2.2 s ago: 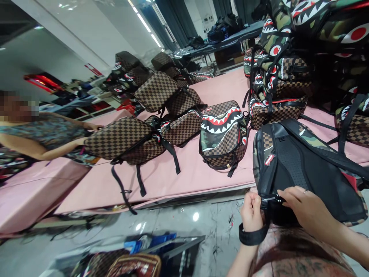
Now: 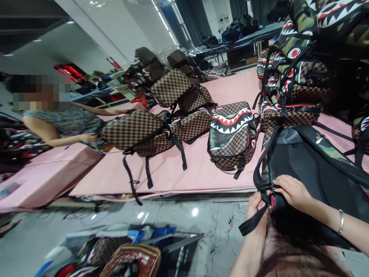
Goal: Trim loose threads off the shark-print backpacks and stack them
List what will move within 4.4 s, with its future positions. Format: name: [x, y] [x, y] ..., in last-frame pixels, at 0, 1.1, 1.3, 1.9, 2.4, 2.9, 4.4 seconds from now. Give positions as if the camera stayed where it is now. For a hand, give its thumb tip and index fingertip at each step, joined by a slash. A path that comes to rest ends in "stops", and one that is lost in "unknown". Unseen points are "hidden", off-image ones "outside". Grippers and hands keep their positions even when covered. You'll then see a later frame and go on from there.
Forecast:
shark-print backpack with black padded back: [311, 178] [313, 179] [313, 179] [313, 178] [314, 179] [314, 180] [320, 179]
small black thread snips: [271, 187] [275, 188] [277, 180] [272, 188] [272, 187] [278, 179] [309, 195]
left hand: [262, 193]/[264, 189] [267, 195]/[266, 192] [269, 194]/[268, 191] [266, 194]/[266, 190] [266, 194]/[267, 190] [265, 194]/[266, 191] [298, 198]/[297, 192]
right hand: [278, 188]/[273, 186] [275, 190]/[273, 190] [278, 181]/[278, 182] [278, 186]/[273, 187] [281, 186]/[275, 186] [273, 183]/[272, 180] [316, 202]/[310, 195]

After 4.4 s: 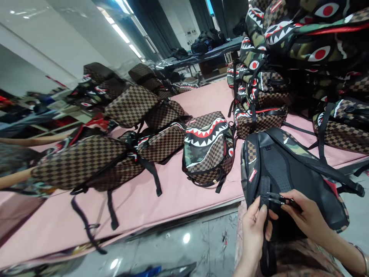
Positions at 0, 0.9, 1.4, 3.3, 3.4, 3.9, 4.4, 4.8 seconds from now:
small black thread snips: [278, 199] [284, 191] [282, 191] [262, 195] [258, 200] [254, 201] [256, 202] [259, 200]
left hand: [268, 206]/[269, 198] [276, 208]/[279, 220] [265, 208]/[265, 202] unknown
right hand: [285, 205]/[280, 199] [280, 196]/[279, 196] [283, 195]/[279, 187] [258, 198]/[253, 194] [254, 202]/[250, 199] [248, 203]/[249, 204] [251, 204]/[252, 205] [253, 203]/[253, 202]

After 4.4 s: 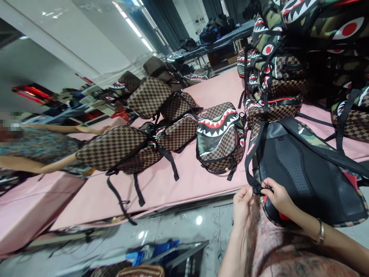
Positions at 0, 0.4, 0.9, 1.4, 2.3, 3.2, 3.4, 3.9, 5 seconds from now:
shark-print backpack with black padded back: [301, 171] [300, 170] [300, 170] [299, 169] [300, 171] [301, 170] [302, 170] [301, 170] [274, 176]
small black thread snips: [268, 188] [271, 187] [276, 188] [274, 191] [274, 189] [278, 183] [280, 192] [276, 198] outside
left hand: [252, 187]/[253, 194] [259, 190]/[257, 194] [264, 194]/[265, 189] [267, 196]/[269, 190] [263, 197]/[268, 189] [264, 192]/[259, 198] [261, 194]/[256, 198] [262, 194]/[261, 196] [221, 176]/[221, 178]
right hand: [263, 189]/[263, 190] [265, 189]/[265, 189] [280, 189]/[276, 188] [277, 193]/[275, 193] [281, 192]/[276, 188] [274, 187]/[273, 184] [279, 194]/[276, 191] [275, 199]/[273, 200] [355, 200]/[351, 188]

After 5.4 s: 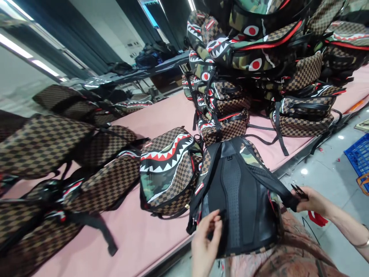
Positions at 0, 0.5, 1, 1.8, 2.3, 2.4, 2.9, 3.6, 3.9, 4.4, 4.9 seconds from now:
shark-print backpack with black padded back: [238, 196] [233, 201] [230, 203] [231, 204] [232, 200] stops
small black thread snips: [299, 192] [258, 209] [256, 201] [257, 205] [265, 216] [265, 215] [260, 213] [256, 194] [253, 197] [258, 190] [262, 177]
left hand: [221, 224]/[218, 213] [249, 222]/[246, 209] [238, 216]/[242, 219] [246, 215]/[246, 220] [225, 201]/[235, 210] [232, 199]/[235, 209] [232, 195]/[235, 197] [238, 196]/[236, 204] [239, 196]/[237, 203] [239, 194]/[238, 199] [235, 194]/[237, 197]
right hand: [291, 210]/[288, 204] [248, 236]/[254, 218] [261, 208]/[255, 201] [260, 205]/[257, 205] [261, 222]/[260, 214] [260, 216]/[263, 221] [261, 213]/[255, 204] [259, 195]/[257, 195] [256, 199]/[255, 198] [256, 196]/[251, 189] [254, 188]/[260, 191]

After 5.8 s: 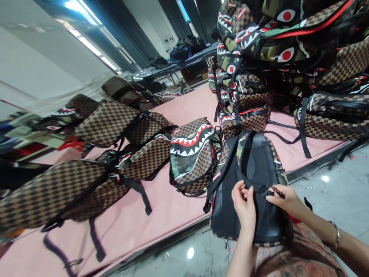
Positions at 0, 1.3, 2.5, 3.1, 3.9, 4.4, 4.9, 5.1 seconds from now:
small black thread snips: [278, 192] [289, 200] [290, 202] [288, 202] [286, 201] [283, 201] [294, 200] [291, 211]
left hand: [253, 188]/[248, 183] [272, 202]/[269, 203] [274, 202]/[273, 198] [276, 203]/[275, 198] [271, 193]/[266, 207] [271, 192]/[268, 208] [266, 194]/[262, 202] [258, 198]/[260, 203]
right hand: [267, 197]/[270, 199] [279, 204]/[277, 197] [296, 205]/[291, 201] [295, 207]/[289, 203] [293, 207]/[289, 201] [292, 206]/[287, 200] [290, 203]/[286, 200] [287, 212]/[290, 217]

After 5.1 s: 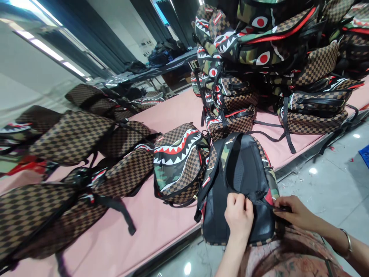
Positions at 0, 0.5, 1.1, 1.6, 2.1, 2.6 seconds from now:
shark-print backpack with black padded back: [239, 189] [236, 193] [230, 196] [230, 196] [232, 196] [227, 198]
small black thread snips: [279, 208] [261, 182] [278, 189] [247, 200] [247, 199] [256, 183]
left hand: [247, 200]/[249, 205] [259, 216]/[267, 215] [227, 203]/[232, 198] [239, 205]/[245, 210] [242, 204]/[248, 203] [242, 211]/[249, 214]
right hand: [275, 209]/[278, 213] [253, 195]/[263, 196] [273, 197]/[271, 190] [249, 200]/[246, 200] [252, 198]/[250, 200] [251, 190]/[251, 187]

